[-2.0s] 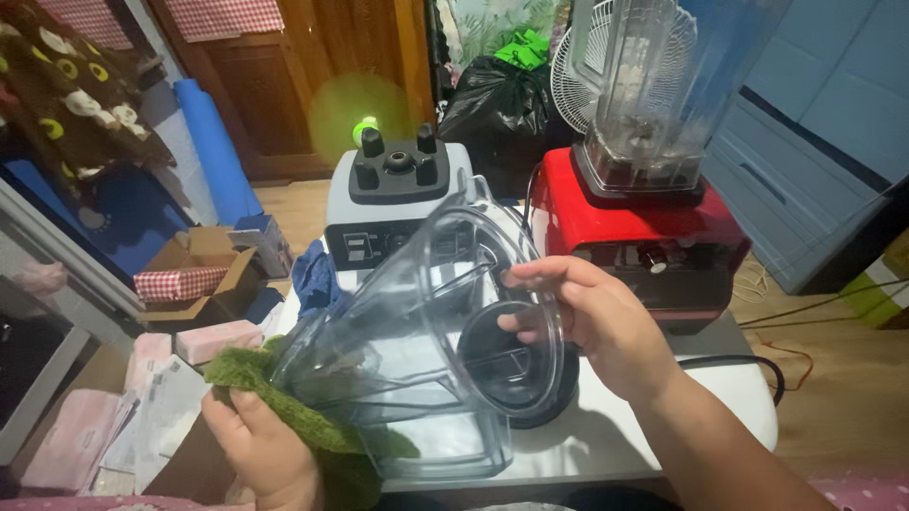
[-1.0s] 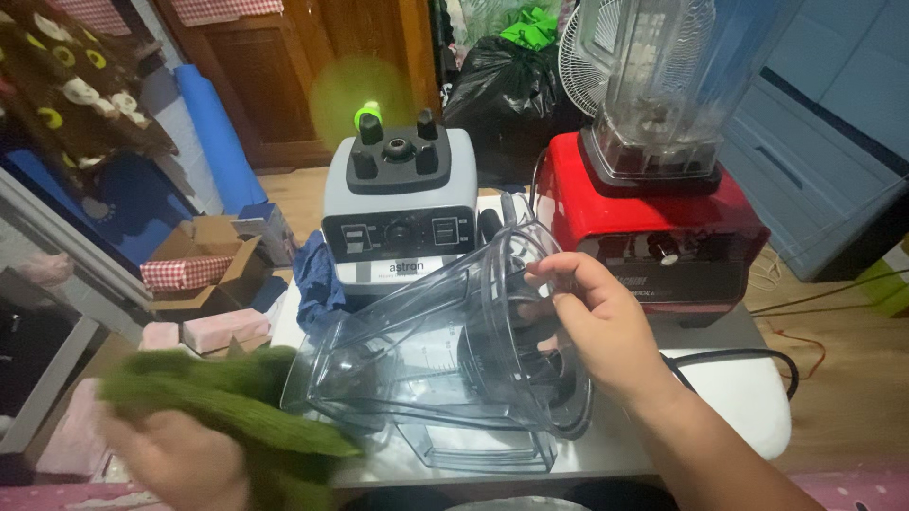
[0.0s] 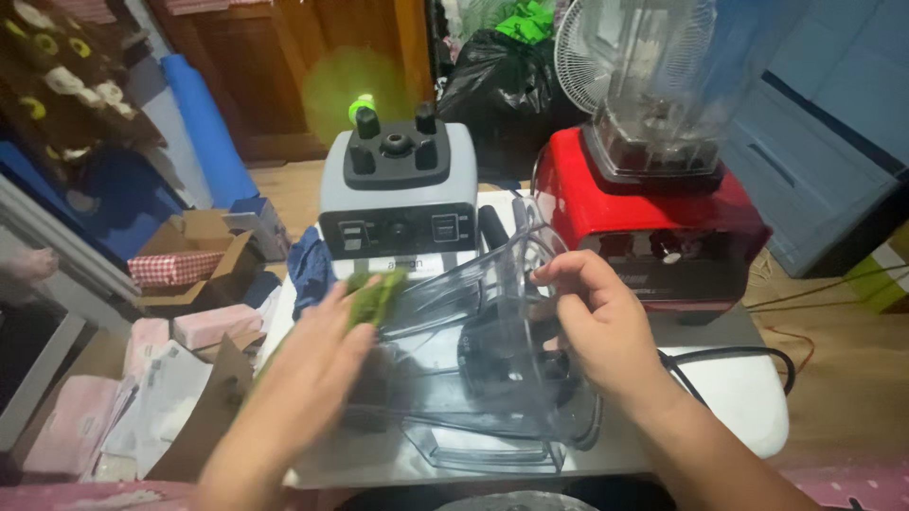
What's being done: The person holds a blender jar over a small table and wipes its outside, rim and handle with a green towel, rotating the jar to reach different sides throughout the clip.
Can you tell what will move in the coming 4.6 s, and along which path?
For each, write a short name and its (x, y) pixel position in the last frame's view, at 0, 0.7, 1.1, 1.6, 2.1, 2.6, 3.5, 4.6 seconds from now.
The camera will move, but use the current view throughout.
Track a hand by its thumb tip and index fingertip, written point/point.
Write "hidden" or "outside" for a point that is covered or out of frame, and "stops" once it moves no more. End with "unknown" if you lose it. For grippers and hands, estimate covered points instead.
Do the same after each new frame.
clear plastic blender jar: (462, 351) (471, 353) (468, 354) (482, 364) (474, 354) (485, 365) (505, 365) (469, 357)
green towel: (348, 315) (357, 334) (346, 357) (392, 331) (347, 345) (396, 331) (399, 333) (324, 334)
left hand: (361, 334)/(362, 294) (425, 358)/(421, 284) (410, 381)/(400, 305) (456, 372)/(466, 302) (396, 366)/(388, 318) (466, 367)/(456, 314) (490, 396)/(471, 304) (382, 320)/(393, 293)

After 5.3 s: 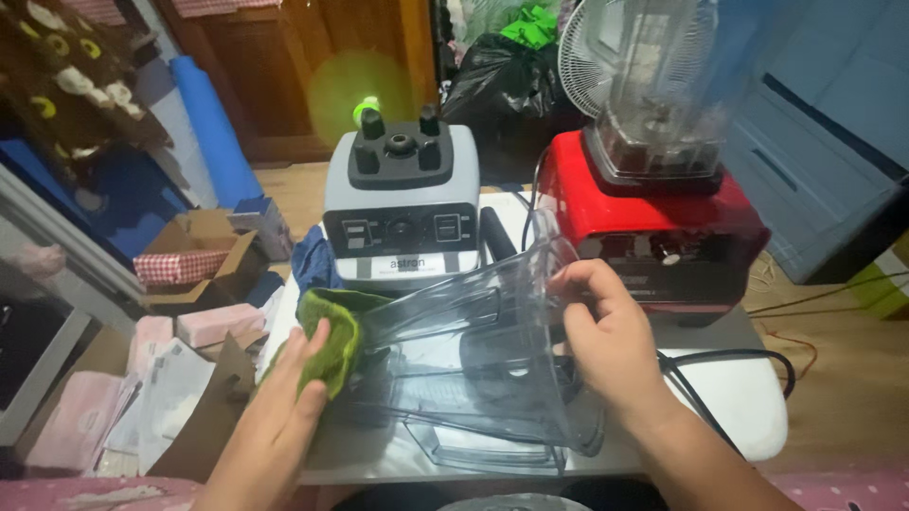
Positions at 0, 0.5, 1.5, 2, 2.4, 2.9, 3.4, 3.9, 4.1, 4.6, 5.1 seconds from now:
clear plastic blender jar: (466, 352) (461, 352) (449, 383) (428, 380) (401, 361) (385, 319) (406, 318) (430, 315) (432, 316) (447, 312) (477, 308)
green towel: (324, 341) (328, 325) (288, 378) (264, 388) (257, 402) (251, 410) (263, 404) (254, 389) (228, 368) (345, 328) (387, 316)
left hand: (319, 388)/(317, 333) (334, 322)/(330, 288) (277, 321)/(297, 311) (233, 341)/(249, 323) (212, 351)/(228, 332) (204, 375)/(214, 345) (233, 380)/(237, 357) (219, 356)/(218, 346) (166, 333)/(166, 311) (403, 329)/(378, 251) (468, 338)/(452, 234)
right hand: (569, 308)/(554, 284) (568, 310)/(556, 285) (546, 283)/(563, 261) (512, 271)/(517, 255) (505, 295)/(514, 256) (505, 320)/(492, 255) (526, 342)/(528, 271) (546, 330)/(560, 286) (548, 330)/(560, 287) (547, 327)/(556, 281) (550, 323)/(560, 279)

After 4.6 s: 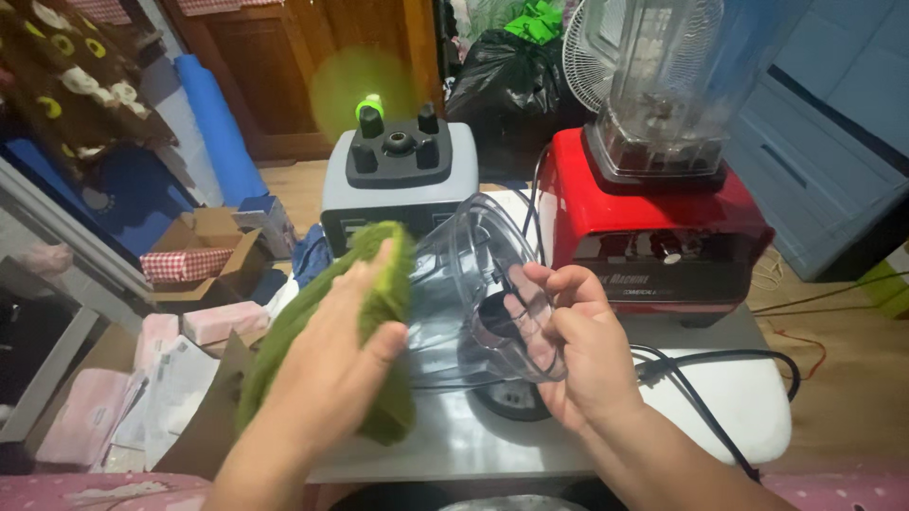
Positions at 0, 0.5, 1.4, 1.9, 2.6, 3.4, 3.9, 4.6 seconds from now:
clear plastic blender jar: (443, 312) (474, 308) (492, 304) (488, 348) (448, 325) (438, 325) (426, 363) (448, 359)
green towel: (338, 329) (377, 318) (389, 301) (414, 339) (408, 279) (309, 355) (271, 353) (258, 322)
left hand: (397, 331)/(372, 252) (460, 341)/(443, 235) (483, 405)/(479, 299) (518, 291)/(508, 293) (432, 217)/(459, 221) (298, 300)/(296, 309) (202, 329)/(236, 314) (224, 262)/(242, 258)
right hand: (543, 328)/(553, 282) (547, 324)/(558, 279) (552, 324)/(560, 284) (539, 314)/(552, 286) (549, 341)/(563, 299) (548, 336)/(560, 284) (534, 293)/(514, 278) (539, 271)/(519, 260)

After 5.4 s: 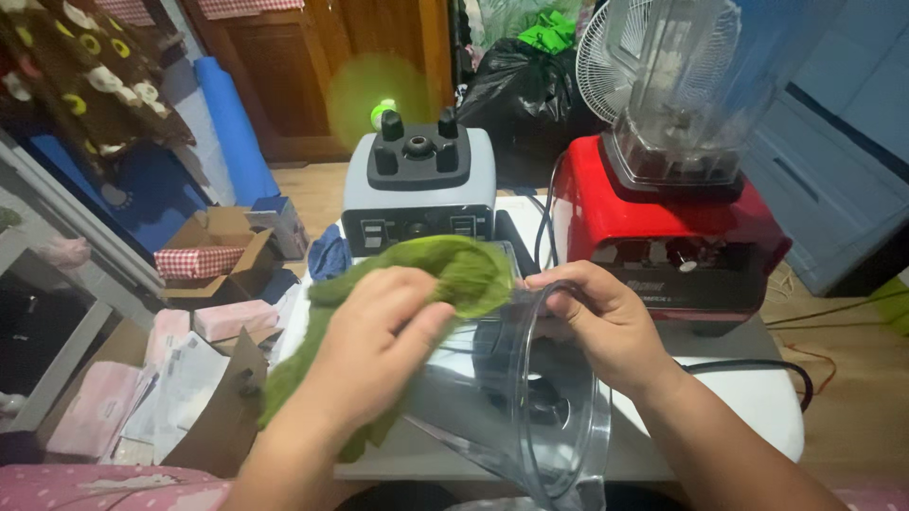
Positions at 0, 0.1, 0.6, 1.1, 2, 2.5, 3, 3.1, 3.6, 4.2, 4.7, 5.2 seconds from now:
clear plastic blender jar: (490, 376) (486, 371) (502, 376) (501, 376) (500, 371) (487, 365) (471, 373) (470, 373) (461, 377) (453, 389) (447, 383) (454, 341)
green towel: (391, 312) (377, 312) (412, 299) (409, 311) (411, 304) (348, 323) (336, 358) (335, 364) (293, 368) (341, 316) (341, 319) (307, 360)
left hand: (445, 313)/(436, 297) (427, 302)/(420, 293) (462, 336)/(459, 321) (460, 352)/(450, 327) (470, 336)/(443, 328) (390, 322)/(371, 321) (337, 321)/(332, 326) (333, 311)/(327, 318) (282, 288)/(276, 309) (352, 279)/(349, 284) (324, 250)/(359, 261) (262, 340)/(253, 317)
right hand: (554, 299)/(540, 286) (558, 299)/(539, 289) (558, 299)/(548, 286) (557, 297)/(544, 285) (558, 292)/(546, 284) (557, 294)/(537, 279) (552, 300)/(533, 289) (552, 303)/(533, 291) (546, 310)/(530, 297) (545, 330)/(516, 317) (508, 300)/(489, 264) (559, 309)/(549, 273)

